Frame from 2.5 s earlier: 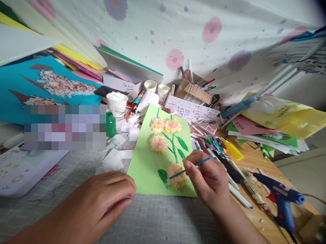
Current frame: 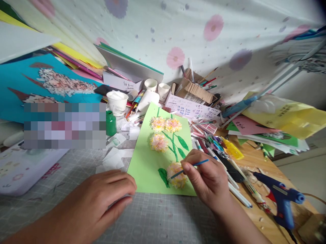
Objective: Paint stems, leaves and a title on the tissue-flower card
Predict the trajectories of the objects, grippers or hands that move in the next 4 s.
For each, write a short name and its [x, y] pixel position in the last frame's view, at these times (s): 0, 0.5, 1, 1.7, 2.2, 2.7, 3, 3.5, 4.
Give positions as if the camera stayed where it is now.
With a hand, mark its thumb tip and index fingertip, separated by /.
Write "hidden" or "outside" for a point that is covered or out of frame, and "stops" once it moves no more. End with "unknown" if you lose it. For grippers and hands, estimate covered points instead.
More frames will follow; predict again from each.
thin blue paintbrush: [187, 169] [190, 175] [191, 176] [192, 174] [195, 175] [196, 182] [198, 187] [204, 181] [202, 180]
left hand: [130, 193]/[131, 203] [128, 194]/[130, 204] [129, 192]/[129, 202] [131, 190]/[129, 201] [130, 189]/[129, 199] [131, 186]/[130, 199] [129, 188]/[129, 199] stops
right hand: [183, 161]/[184, 175] [185, 164]/[189, 180] [186, 166]/[190, 182] [188, 169]/[192, 180] [194, 170]/[195, 181] [191, 181]/[191, 187] [196, 185]/[189, 194] [199, 181]/[196, 191] [198, 179]/[195, 188]

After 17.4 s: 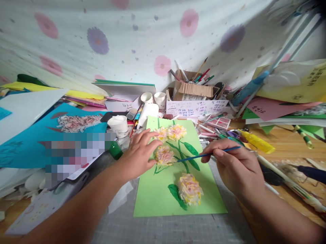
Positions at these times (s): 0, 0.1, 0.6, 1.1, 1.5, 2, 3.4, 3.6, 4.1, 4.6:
thin blue paintbrush: [206, 155] [203, 158] [184, 169] [184, 172] [184, 170] [185, 172] [182, 178] [182, 181] [191, 173] [186, 178]
left hand: [149, 157]/[160, 147] [151, 157]/[160, 146] [154, 156]/[160, 142] [156, 156]/[161, 142] [155, 155]/[159, 141] [148, 150]/[158, 145] [137, 149]/[143, 154] stops
right hand: [212, 149]/[208, 155] [209, 153]/[205, 158] [189, 169]/[184, 175] [189, 172]/[182, 176] [190, 172]/[183, 178] [191, 174]/[184, 181] [189, 181]/[181, 189] [188, 184]/[180, 191] [198, 171]/[191, 180] [194, 177]/[187, 187]

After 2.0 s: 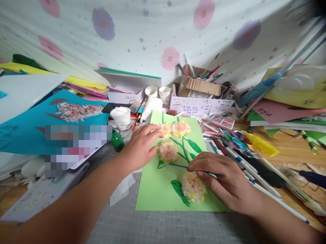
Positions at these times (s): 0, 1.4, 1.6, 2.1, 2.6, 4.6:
thin blue paintbrush: [192, 169] [189, 175] [189, 177] [199, 170] [193, 174] [146, 116]
left hand: [151, 144]/[161, 140] [141, 142]/[147, 147] [140, 142]/[147, 148] [140, 142]/[147, 148] [140, 142]/[147, 148] [197, 200]/[177, 210]
right hand: [198, 171]/[191, 177] [197, 178]/[189, 186] [195, 181]/[187, 188] [205, 168]/[199, 177] [201, 174]/[195, 183] [150, 108]/[153, 115]

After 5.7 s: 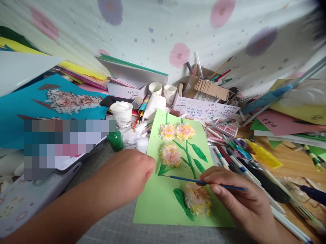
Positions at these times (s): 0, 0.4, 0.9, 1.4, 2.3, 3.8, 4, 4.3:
thin blue paintbrush: [203, 182] [204, 182] [215, 178] [203, 186] [204, 185] [209, 197] [214, 193] [214, 194]
right hand: [212, 186]/[206, 187] [210, 184]/[205, 186] [219, 178]/[216, 182] [205, 187]/[202, 189] [207, 186]/[200, 190] [216, 199]/[202, 201] [221, 196]/[208, 198] [221, 196]/[208, 198]

